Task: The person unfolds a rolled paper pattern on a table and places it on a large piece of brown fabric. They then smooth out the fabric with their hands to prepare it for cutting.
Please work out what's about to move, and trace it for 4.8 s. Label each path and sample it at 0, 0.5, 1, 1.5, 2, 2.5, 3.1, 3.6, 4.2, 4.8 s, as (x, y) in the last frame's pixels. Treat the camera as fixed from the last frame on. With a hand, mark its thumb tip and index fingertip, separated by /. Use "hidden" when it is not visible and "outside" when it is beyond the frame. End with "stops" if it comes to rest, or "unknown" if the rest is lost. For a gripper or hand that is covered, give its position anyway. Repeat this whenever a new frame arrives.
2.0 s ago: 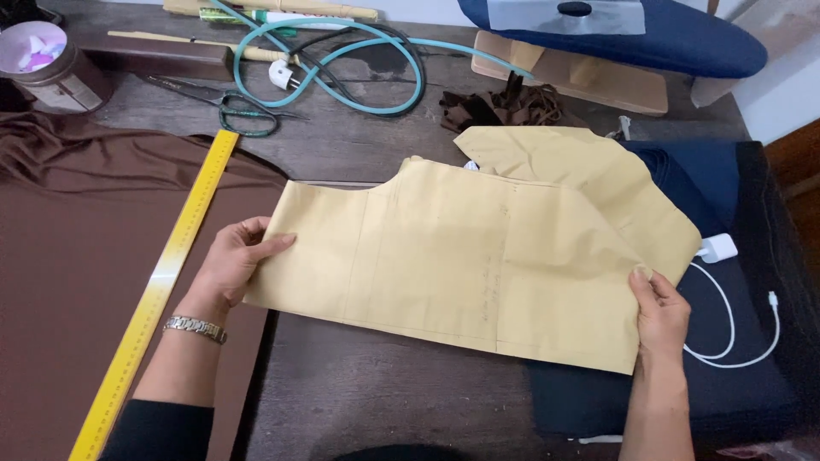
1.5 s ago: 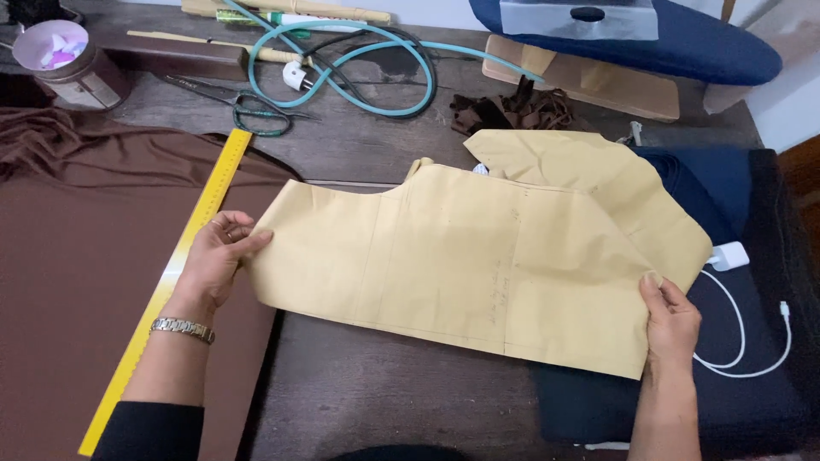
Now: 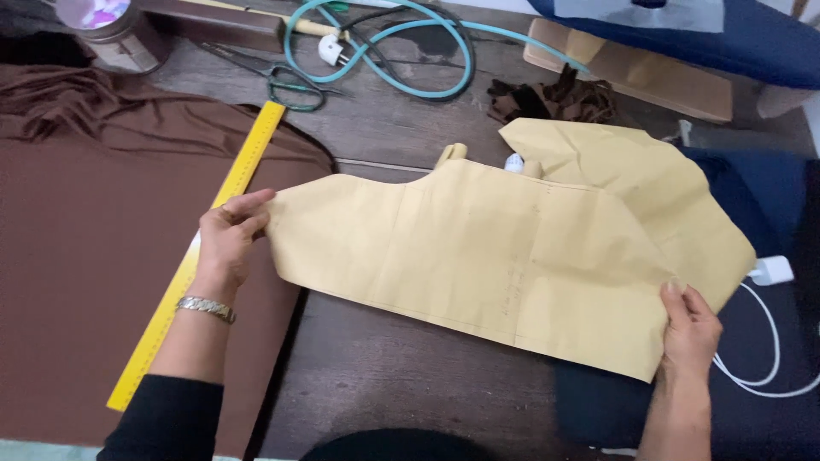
tan paper bodice pattern: (480, 262) (477, 269) (477, 268) (472, 261) (468, 257) (434, 254) (231, 269) (146, 301) (148, 305) (172, 300)
left hand: (267, 216)/(271, 194) (271, 221)/(267, 197) (274, 226)/(268, 207) (277, 247)/(253, 233) (287, 260)/(278, 239) (193, 280)/(177, 259) outside outside outside (66, 341)/(27, 295)
right hand: (667, 286)/(664, 290) (663, 280)/(661, 280) (661, 278)/(657, 283) (655, 274)/(652, 274) (649, 262)/(645, 261) (640, 261)/(637, 245) (441, 246)/(444, 247) (342, 303)/(349, 292) (326, 321)/(331, 319) (338, 320)/(341, 318)

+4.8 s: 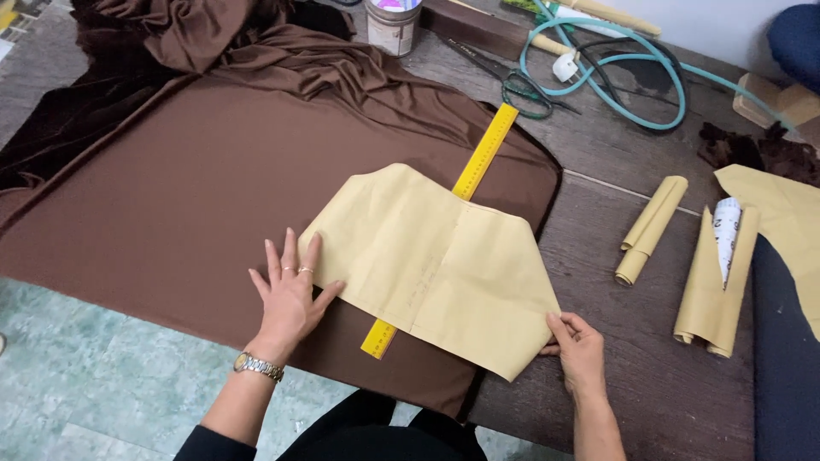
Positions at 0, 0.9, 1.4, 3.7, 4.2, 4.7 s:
tan paper bodice pattern: (416, 266) (414, 262) (418, 264) (317, 266) (320, 257) (336, 250)
left hand: (341, 282)/(316, 235) (337, 284)/(317, 238) (338, 282)/(318, 237) (165, 366)/(158, 339) (144, 326)/(129, 323) (152, 296)/(123, 271)

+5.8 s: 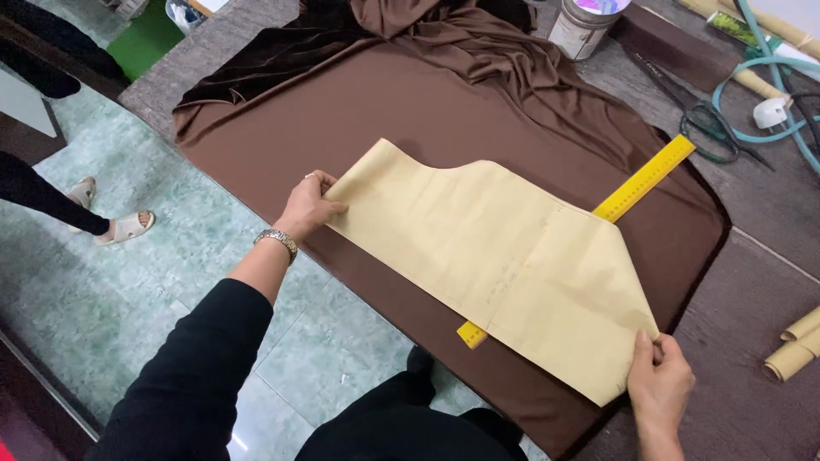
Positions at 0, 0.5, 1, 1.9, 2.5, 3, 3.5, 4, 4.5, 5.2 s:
left hand: (342, 208)/(336, 193) (341, 207)/(330, 198) (337, 192)/(325, 180) (336, 191)/(346, 162) (330, 182)/(346, 147) (334, 187)/(349, 163) (388, 211)/(369, 178) (400, 219)/(375, 178) stops
right hand: (644, 337)/(644, 346) (648, 345)/(656, 351) (649, 351)/(657, 356) (650, 351)/(657, 358) (650, 351)/(657, 359) (651, 352)/(657, 358) (647, 350)/(652, 358) stops

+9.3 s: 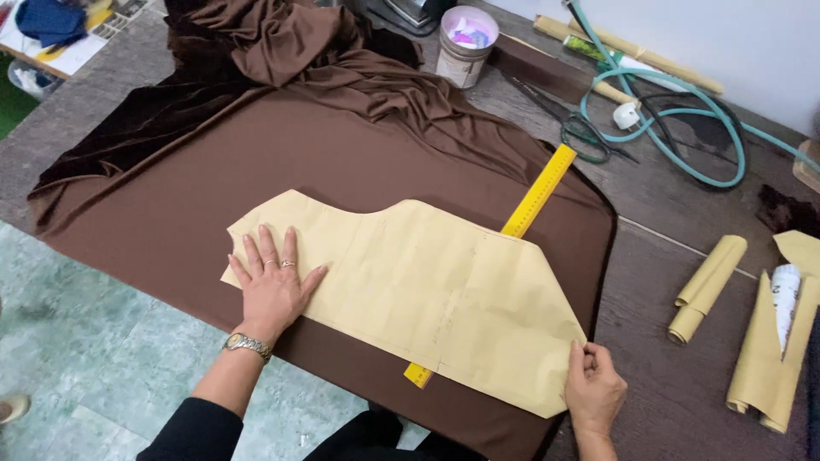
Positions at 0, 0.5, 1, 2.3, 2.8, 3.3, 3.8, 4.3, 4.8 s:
tan paper bodice pattern: (410, 292) (385, 286) (371, 276) (387, 284) (394, 289) (412, 294) stops

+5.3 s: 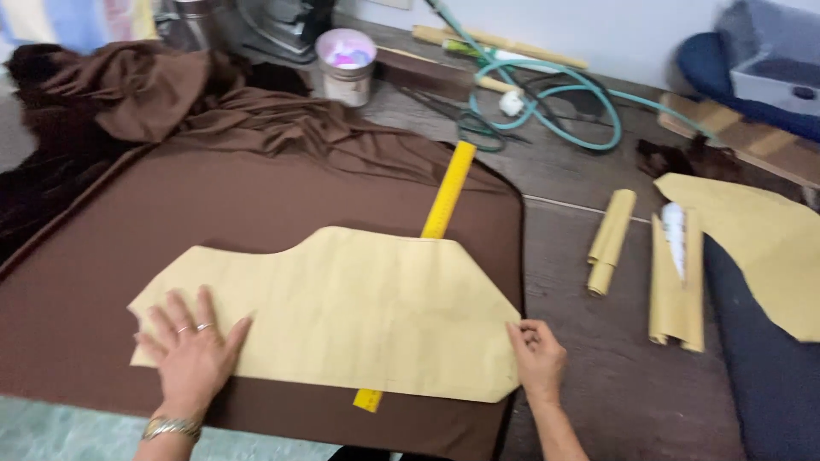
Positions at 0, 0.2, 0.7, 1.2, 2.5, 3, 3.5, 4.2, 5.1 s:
tan paper bodice pattern: (331, 314) (328, 313) (345, 304) (656, 228) (667, 230) stops
long yellow ruler: (420, 268) (420, 268) (420, 268) (438, 245) (685, 223) (663, 240) stops
large brown velvet fabric: (231, 218) (231, 218) (231, 218) (231, 218) (231, 218) (231, 218) (257, 241) (252, 222) (257, 227)
left hand: (250, 319)/(202, 289) (249, 319)/(201, 288) (312, 330)/(291, 296) (404, 337)/(386, 315) (535, 323)/(534, 322) (357, 329)/(360, 327) (346, 361)/(348, 363) (319, 335)/(312, 326) (382, 320)/(385, 296)
right hand: (512, 327)/(517, 331) (510, 325)/(515, 332) (540, 315)/(536, 314) (789, 317)/(795, 320) (689, 254)/(691, 267) (570, 339)/(558, 321) (491, 447)/(477, 438) (499, 313)/(505, 301) (416, 359)/(401, 331)

